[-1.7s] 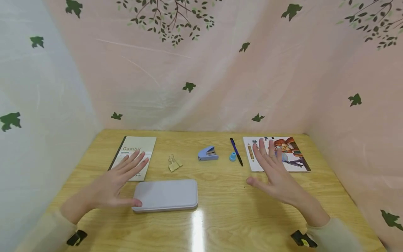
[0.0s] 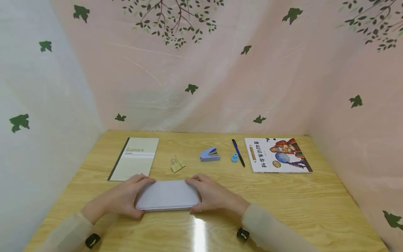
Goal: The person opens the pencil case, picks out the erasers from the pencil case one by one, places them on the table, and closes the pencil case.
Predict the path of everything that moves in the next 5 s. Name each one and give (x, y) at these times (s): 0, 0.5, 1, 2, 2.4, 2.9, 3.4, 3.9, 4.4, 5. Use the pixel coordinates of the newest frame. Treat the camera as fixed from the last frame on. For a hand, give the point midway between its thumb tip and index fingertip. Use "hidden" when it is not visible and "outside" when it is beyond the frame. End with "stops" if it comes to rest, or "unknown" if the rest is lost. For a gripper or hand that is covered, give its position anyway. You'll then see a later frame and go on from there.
pale lavender pencil case: (167, 195) (168, 195) (168, 195) (170, 187) stops
left hand: (151, 197) (151, 197) (151, 195) (143, 181) stops
right hand: (188, 195) (188, 195) (188, 192) (198, 164) (198, 167) (200, 170) (191, 188) stops

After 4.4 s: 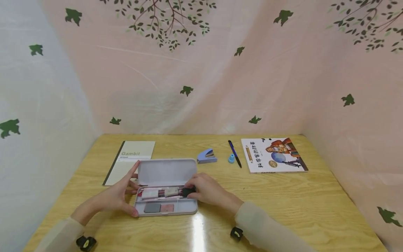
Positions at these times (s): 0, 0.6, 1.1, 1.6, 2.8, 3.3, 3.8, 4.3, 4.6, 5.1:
black eraser: (188, 192) (188, 190) (210, 181) (224, 180) stops
right hand: (186, 192) (187, 191) (209, 183) (222, 181) (211, 170) (186, 182) (177, 193) stops

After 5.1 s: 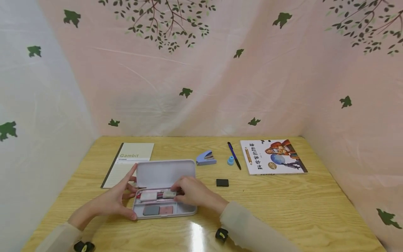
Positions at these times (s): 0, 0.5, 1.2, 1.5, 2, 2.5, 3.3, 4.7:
worn off-white eraser: (170, 195) (169, 194) (186, 191) (220, 186) (240, 184) (239, 184) hidden (239, 183)
right hand: (174, 195) (172, 196) (189, 192) (222, 187) (241, 184) (241, 184) (215, 175) (155, 196)

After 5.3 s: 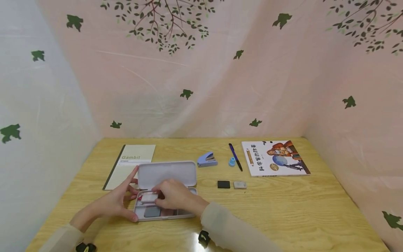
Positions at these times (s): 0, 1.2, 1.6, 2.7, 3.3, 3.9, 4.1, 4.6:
white eraser: (149, 198) (231, 182) (252, 183) stops
right hand: (155, 196) (236, 182) (257, 182) (258, 182) (255, 172) (214, 181) (194, 188) (161, 206)

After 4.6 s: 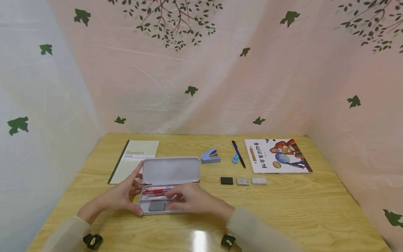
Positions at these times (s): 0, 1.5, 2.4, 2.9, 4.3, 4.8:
gray eraser: (157, 206) (156, 205) (171, 197) (210, 191) (227, 190) (228, 189)
right hand: (167, 202) (158, 207) (176, 194) (215, 190) (232, 185) (234, 180)

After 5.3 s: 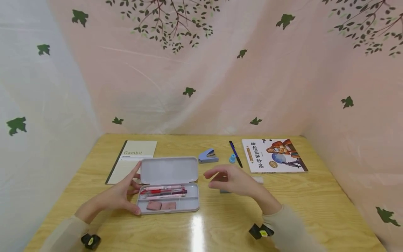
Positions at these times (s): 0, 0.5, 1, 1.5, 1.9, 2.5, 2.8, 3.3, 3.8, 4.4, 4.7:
pink eraser: (169, 206) (169, 206) (169, 206) (168, 206) (168, 207) (168, 206) (168, 206) (168, 207) (169, 206) (184, 200) (204, 191)
right hand: (207, 181) (182, 189) (174, 202) (172, 203) (172, 204) (172, 204) (171, 204) (171, 207) (170, 204) (187, 199) (208, 191)

